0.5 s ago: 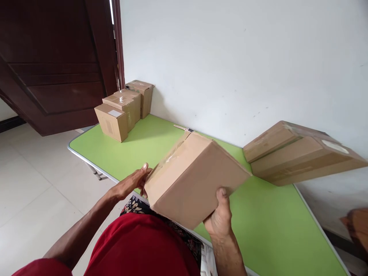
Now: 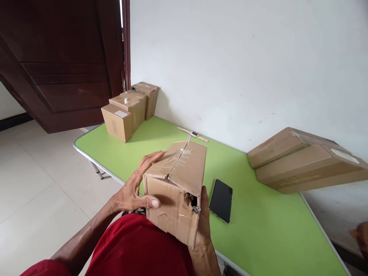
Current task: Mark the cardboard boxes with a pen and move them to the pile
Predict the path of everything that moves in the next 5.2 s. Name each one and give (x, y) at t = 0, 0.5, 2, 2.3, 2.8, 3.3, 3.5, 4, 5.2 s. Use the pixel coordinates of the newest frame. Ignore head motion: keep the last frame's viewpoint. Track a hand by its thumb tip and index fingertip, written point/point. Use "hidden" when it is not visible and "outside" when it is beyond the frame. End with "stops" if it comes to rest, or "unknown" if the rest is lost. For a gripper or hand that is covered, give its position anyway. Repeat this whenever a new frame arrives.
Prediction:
cardboard box with a torn corner: (175, 190) (157, 213) (183, 224) (180, 209) (180, 188) (180, 208) (183, 226) (178, 247) (177, 232)
black and clear pen: (199, 169) (199, 169) (199, 169) (199, 169) (200, 171) (237, 181) (265, 210) (290, 273) (196, 178)
left hand: (160, 208)/(164, 155) (151, 175)/(158, 166) (191, 193)/(184, 189) (197, 177)/(185, 175) (189, 163)/(187, 158) (186, 177)/(182, 173) (188, 191)/(183, 184) (182, 219)/(188, 207) (177, 220)/(182, 208)
right hand: (200, 183)/(172, 178) (186, 205)/(151, 216) (202, 208)/(203, 186) (204, 189)/(199, 174) (201, 170)/(202, 177) (235, 173)/(227, 177) (253, 199)/(244, 199) (244, 241)/(235, 236) (187, 178)/(191, 178)

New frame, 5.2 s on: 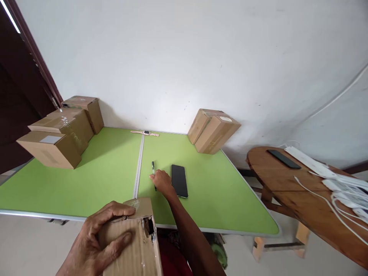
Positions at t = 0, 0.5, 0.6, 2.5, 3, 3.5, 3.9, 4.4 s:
cardboard box with a torn corner: (132, 244) (131, 252) (132, 252) (128, 262) (130, 242) (124, 252) (121, 263) (130, 213)
black smartphone in a clear case: (179, 181) (179, 181) (179, 180) (196, 220) (179, 171) (177, 174) stops
left hand: (131, 231)/(134, 215) (132, 230)/(136, 218) (132, 230)/(136, 217) (131, 232)/(134, 218) (132, 229)/(134, 215) (116, 236)/(124, 210) (96, 244)/(114, 208) (93, 231)/(99, 199)
right hand: (149, 178)/(153, 176) (171, 190)/(184, 188) (171, 189)/(184, 186) (213, 204)/(185, 202) (182, 167)/(180, 169) (180, 170)/(180, 174) (178, 193)/(181, 179) (140, 233)/(138, 216)

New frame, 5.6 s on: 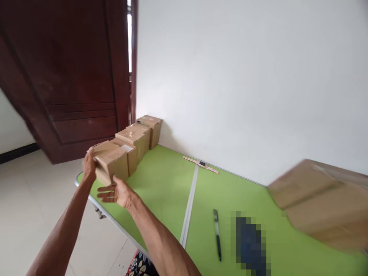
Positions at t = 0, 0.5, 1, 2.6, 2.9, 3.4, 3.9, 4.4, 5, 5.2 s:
narrow cardboard box with a round hole: (331, 219) (331, 219) outside (202, 239) (184, 218) (189, 249) outside outside outside outside
black and clear pen: (217, 234) (217, 234) (217, 234) (217, 234) (217, 234) (217, 234) (217, 234) (217, 228) outside outside
left hand: (98, 148)/(97, 148) (209, 197)/(200, 175) (350, 211)/(302, 190) (166, 186)/(174, 179) unknown
right hand: (113, 177)/(101, 185) (339, 240)/(316, 235) unknown

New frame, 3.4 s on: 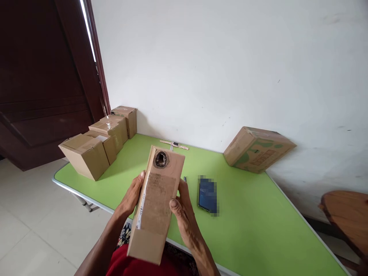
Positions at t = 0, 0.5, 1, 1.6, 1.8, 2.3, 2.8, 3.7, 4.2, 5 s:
narrow cardboard box with a round hole: (156, 204) (153, 233) (154, 234) (157, 237) stops
black and clear pen: (185, 181) (185, 181) (184, 190) (202, 202) (197, 202) (194, 199) (206, 192) (170, 181) (174, 182) (195, 198)
left hand: (148, 180)/(155, 182) (153, 190)/(153, 176) (156, 200)/(154, 178) (162, 213)/(162, 181) (160, 214)/(160, 181) (160, 213)/(159, 181) (153, 186)/(159, 186) (158, 190)/(160, 188) (159, 189)/(157, 187) (157, 210)/(160, 182)
right hand: (171, 195)/(166, 178) (164, 216)/(162, 200) (180, 191)/(182, 195) (184, 195)/(181, 193) (177, 196)/(174, 194) (176, 197)/(171, 197) (195, 190)/(190, 200) (163, 193)/(172, 190) (168, 189)/(169, 193) (182, 194)/(178, 195)

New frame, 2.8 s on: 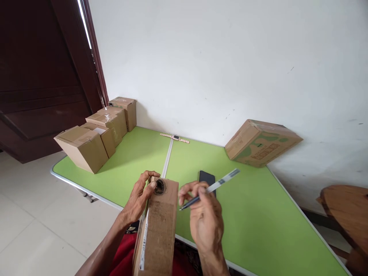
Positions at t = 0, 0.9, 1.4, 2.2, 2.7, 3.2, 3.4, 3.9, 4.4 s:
narrow cardboard box with a round hole: (156, 229) (156, 227) (154, 227) (156, 227) (155, 227) (154, 221) (152, 215) (152, 215) (160, 222)
black and clear pen: (210, 189) (171, 176) (175, 177) (199, 195) (190, 193) (202, 155) (182, 169) (189, 168) (189, 168)
left hand: (153, 180)/(159, 179) (158, 184)/(160, 182) (159, 183)/(157, 181) (157, 204)/(160, 176) (156, 204)/(160, 177) (155, 201)/(157, 177) (151, 196)/(152, 175) (151, 194)/(151, 175) (160, 199)/(158, 176)
right hand: (198, 185)/(191, 195) (163, 187)/(172, 183) (168, 183)/(170, 187) (183, 189)/(178, 190) (175, 190)/(171, 192) (189, 154)/(183, 162) (177, 167)/(180, 168) (180, 180)/(178, 189) (214, 226)/(201, 214)

